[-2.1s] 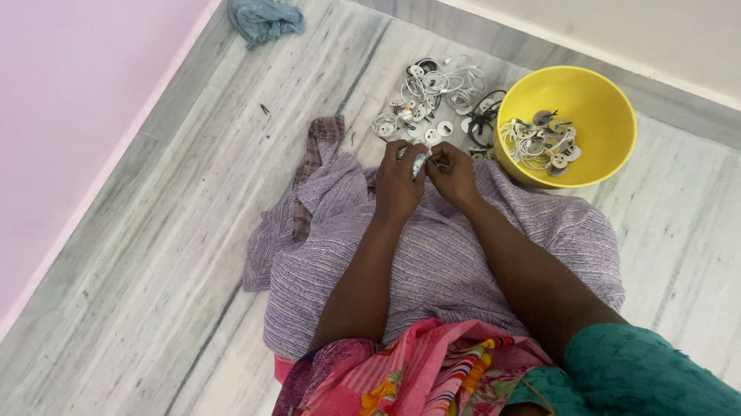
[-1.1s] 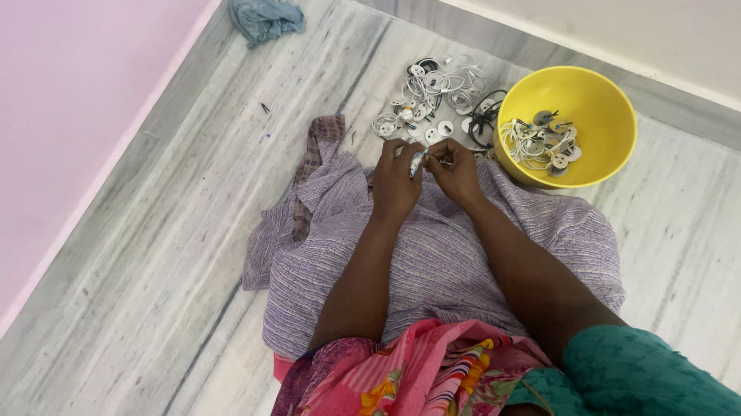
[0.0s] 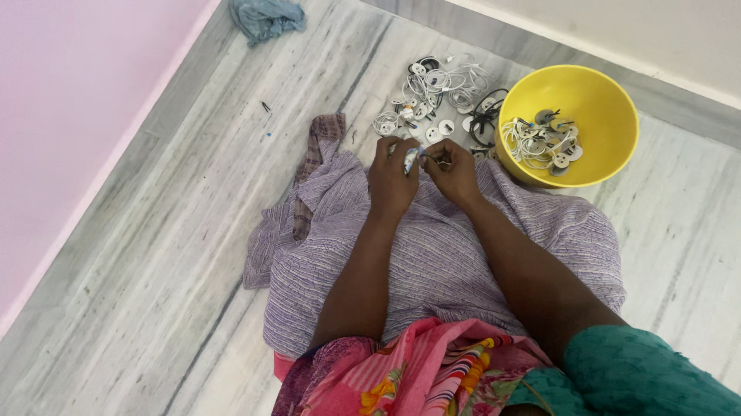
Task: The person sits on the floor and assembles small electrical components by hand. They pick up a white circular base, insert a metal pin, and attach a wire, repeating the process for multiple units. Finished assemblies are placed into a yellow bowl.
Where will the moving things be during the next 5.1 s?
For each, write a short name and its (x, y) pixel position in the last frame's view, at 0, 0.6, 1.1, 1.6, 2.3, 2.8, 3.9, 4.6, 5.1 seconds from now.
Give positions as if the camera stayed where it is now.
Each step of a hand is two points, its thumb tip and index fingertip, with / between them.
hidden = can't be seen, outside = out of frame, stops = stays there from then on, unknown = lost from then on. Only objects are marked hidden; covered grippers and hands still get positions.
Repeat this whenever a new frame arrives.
small blue and white cloth: (411, 159) (403, 159) (402, 159) (403, 163) (392, 161) (408, 170) (418, 159) stops
left hand: (420, 159)/(414, 145) (412, 156)/(408, 142) (412, 157)/(407, 142) (420, 157)/(409, 149) (407, 153)/(399, 153) (416, 171)/(411, 167) (423, 164)/(420, 143) stops
right hand: (424, 160)/(428, 155) (425, 159)/(429, 154) (426, 157)/(430, 153) (438, 147)/(442, 140) (422, 162)/(420, 153) (423, 167)/(420, 153) (436, 147)/(439, 142) (430, 151)/(434, 147) (431, 149)/(435, 148)

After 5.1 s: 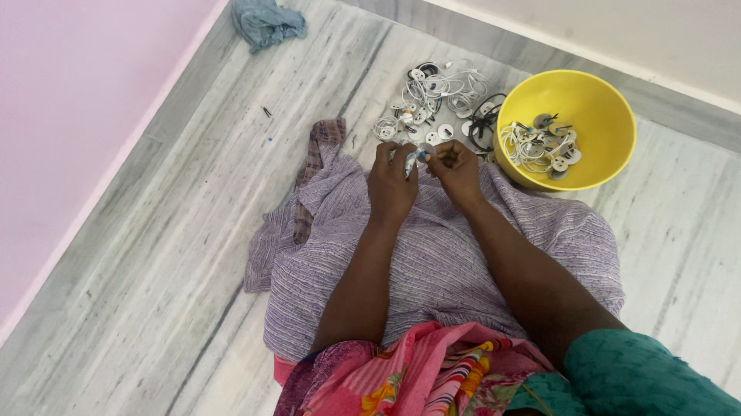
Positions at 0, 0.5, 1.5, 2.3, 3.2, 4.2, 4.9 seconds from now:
round white base with pin: (445, 132) (445, 132) (445, 132) (445, 132) (445, 132) (440, 129) (424, 156)
right hand: (427, 155)/(432, 154) (427, 155)/(432, 153) (425, 159)/(429, 155) (427, 156)/(431, 152) (515, 115)/(535, 97) (444, 143)/(439, 139) (418, 155)/(419, 142)

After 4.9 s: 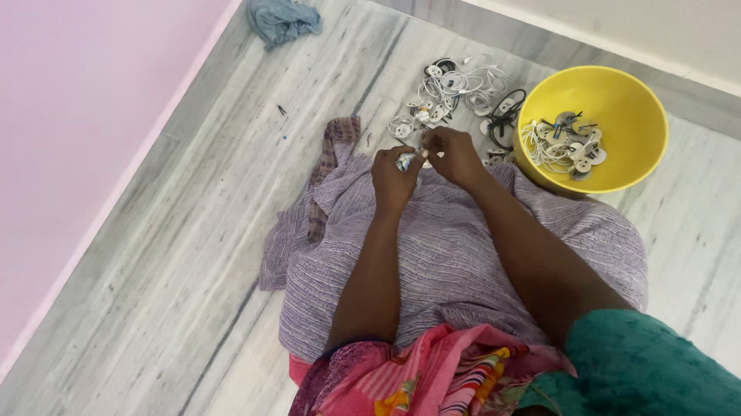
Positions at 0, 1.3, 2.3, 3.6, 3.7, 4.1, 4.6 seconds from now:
small blue and white cloth: (404, 162) (396, 150) (425, 159) (416, 158) (426, 161) (418, 157) (408, 156)
left hand: (423, 156)/(410, 152) (407, 154)/(392, 130) (430, 165)/(425, 142) (420, 161)/(415, 139) (432, 168)/(428, 143) (422, 163)/(417, 140) (414, 159)/(408, 137)
right hand: (425, 154)/(426, 140) (440, 156)/(445, 155) (439, 154)/(443, 153) (435, 158)/(438, 156) stops

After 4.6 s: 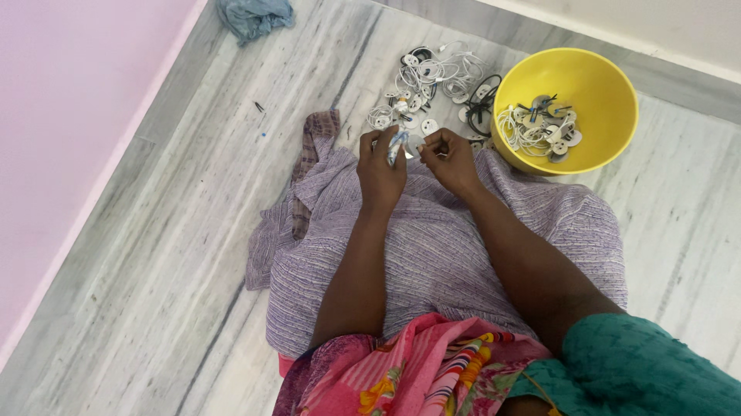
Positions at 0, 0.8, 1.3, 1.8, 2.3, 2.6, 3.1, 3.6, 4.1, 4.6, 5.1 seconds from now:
small blue and white cloth: (396, 146) (417, 152) (416, 153) (410, 151) (409, 148) (409, 149) (412, 151) (414, 150) (414, 149) (401, 146) (395, 141)
left hand: (402, 148)/(395, 126) (423, 160)/(419, 134) (421, 160)/(417, 134) (418, 157)/(412, 133) (417, 156)/(409, 133) (416, 155)/(408, 134) (417, 159)/(412, 136) (417, 157)/(416, 134) (419, 156)/(417, 134) (409, 148)/(403, 128) (401, 146)/(395, 124)
right hand: (420, 149)/(425, 147) (426, 144)/(430, 142) (425, 145)/(429, 142) (424, 146)/(429, 143) (425, 146)/(430, 143) (424, 147)/(429, 143) (427, 145)/(432, 141) (426, 142)/(430, 137) (428, 140)/(431, 135) (550, 89)/(579, 78) (413, 157)/(408, 141)

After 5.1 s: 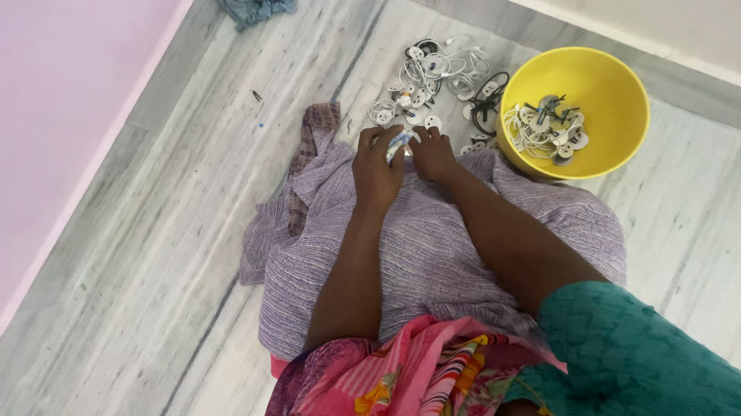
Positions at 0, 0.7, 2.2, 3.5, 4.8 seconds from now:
small blue and white cloth: (398, 143) (397, 150) (385, 152) (407, 151) (403, 147)
round white base with pin: hidden hidden (403, 131) (421, 141) (416, 142)
right hand: (416, 157)/(411, 141) (416, 151)/(416, 144) (407, 137)/(409, 118) (429, 142)/(430, 139) (424, 147)/(427, 142)

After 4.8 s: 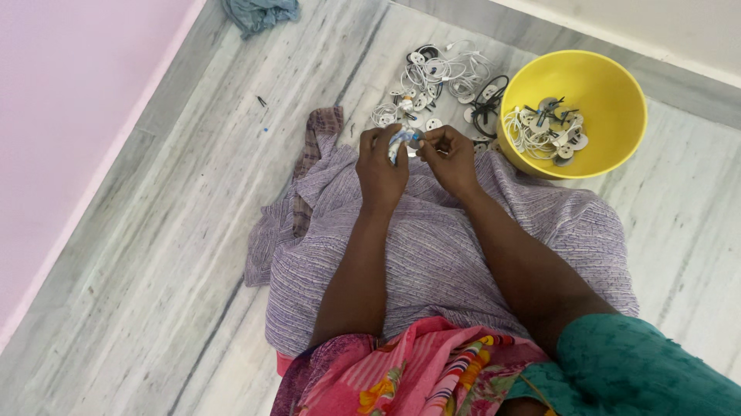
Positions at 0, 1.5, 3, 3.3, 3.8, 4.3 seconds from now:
left hand: (404, 144)/(397, 124) (416, 157)/(412, 134) (395, 144)/(389, 125) (415, 155)/(410, 134) (415, 156)/(410, 134) (403, 148)/(397, 129)

